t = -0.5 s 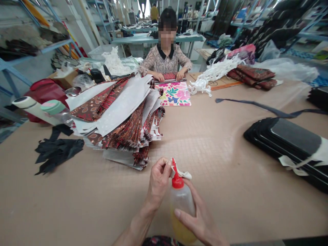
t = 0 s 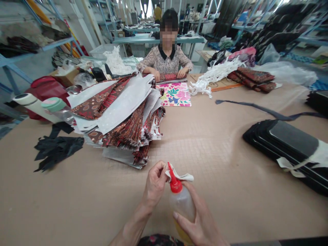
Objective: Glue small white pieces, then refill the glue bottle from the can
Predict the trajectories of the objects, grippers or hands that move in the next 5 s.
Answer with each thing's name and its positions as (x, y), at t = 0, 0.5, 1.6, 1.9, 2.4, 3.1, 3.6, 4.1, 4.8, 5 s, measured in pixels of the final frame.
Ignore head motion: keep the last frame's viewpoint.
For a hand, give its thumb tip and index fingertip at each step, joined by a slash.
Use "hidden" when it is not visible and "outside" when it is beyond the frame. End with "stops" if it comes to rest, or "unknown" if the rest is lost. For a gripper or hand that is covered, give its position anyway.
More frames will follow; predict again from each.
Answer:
translucent plastic glue bottle: (183, 213) (196, 229) (183, 221) (187, 230) (191, 229) (184, 195) (185, 192) (184, 200) (179, 208) (184, 210)
red nozzle cap: (175, 182) (188, 188) (175, 186) (176, 198) (185, 189) (177, 173) (179, 173) (177, 176) (178, 179) (179, 178)
small white cloth scrap: (180, 176) (174, 181) (164, 158) (165, 162) (159, 163) (151, 163) stops
left hand: (174, 169)/(171, 179) (169, 174)/(169, 165) (167, 174)/(170, 180) (160, 176)/(163, 183) (161, 172)/(163, 173) (175, 182)/(176, 180) (170, 176)/(176, 182) (168, 179)/(173, 187) (176, 185)/(176, 189) (175, 183)/(176, 189)
right hand: (178, 215)/(177, 184) (213, 234)/(179, 200) (185, 228)/(175, 193) outside/(180, 208) (187, 235)/(188, 183) (177, 195)/(184, 175) (181, 193)/(187, 175) (176, 196)/(180, 178) (174, 197)/(174, 175) (173, 195)/(173, 179)

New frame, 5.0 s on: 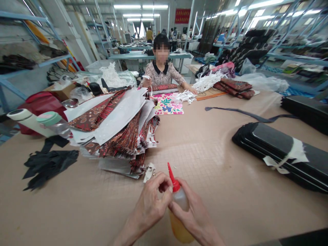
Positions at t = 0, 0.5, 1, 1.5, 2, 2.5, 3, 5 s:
translucent plastic glue bottle: (180, 214) (184, 214) (182, 214) (186, 216) (182, 213) (181, 215) (183, 220) (178, 193)
red nozzle cap: (174, 183) (175, 187) (175, 190) (179, 187) (177, 190) (176, 191) (181, 192) (181, 190)
small white cloth scrap: (149, 172) (149, 172) (149, 172) (149, 172) (149, 172) (149, 172) (149, 172) (147, 179)
left hand: (171, 187)/(172, 192) (173, 193)/(175, 189) (169, 188)/(173, 196) (160, 176)/(159, 188) (174, 179)/(173, 178) (165, 179)/(167, 185) (179, 191)/(182, 191) (146, 188)/(149, 179)
right hand: (170, 201)/(169, 185) (173, 205)/(177, 182) (172, 210)/(176, 183) (180, 204)/(180, 184) (175, 211)/(179, 183) (175, 211)/(178, 181) (184, 211)/(179, 181) unknown

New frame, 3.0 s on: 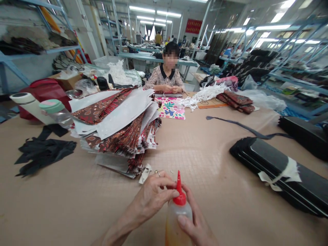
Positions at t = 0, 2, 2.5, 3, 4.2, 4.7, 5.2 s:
translucent plastic glue bottle: (178, 225) (172, 197) stops
small white cloth scrap: (145, 173) (143, 178) (129, 216) outside (157, 223) (137, 221) (145, 196)
left hand: (178, 195)/(181, 195) (141, 188)/(145, 180) unknown

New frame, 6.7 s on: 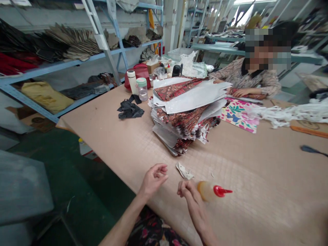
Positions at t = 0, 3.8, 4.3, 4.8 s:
translucent plastic glue bottle: (207, 191) hidden hidden (7, 148)
red nozzle cap: (220, 191) hidden hidden outside

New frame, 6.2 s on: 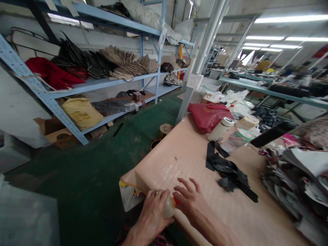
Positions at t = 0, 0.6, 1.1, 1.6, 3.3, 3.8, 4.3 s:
translucent plastic glue bottle: (168, 206) (169, 201) (154, 191) (124, 215) hidden (100, 227) hidden
red nozzle cap: (176, 201) (184, 196) (232, 165) (202, 165) hidden hidden hidden
left hand: (172, 222)/(172, 195) (174, 219)/(172, 188) (161, 188)/(150, 177) (123, 201)/(119, 198) unknown
right hand: (176, 202)/(173, 199) (183, 201)/(182, 184) (237, 167)/(234, 160) (200, 165)/(201, 165) (119, 197)/(122, 189) (122, 190)/(123, 185) (124, 186)/(124, 184)

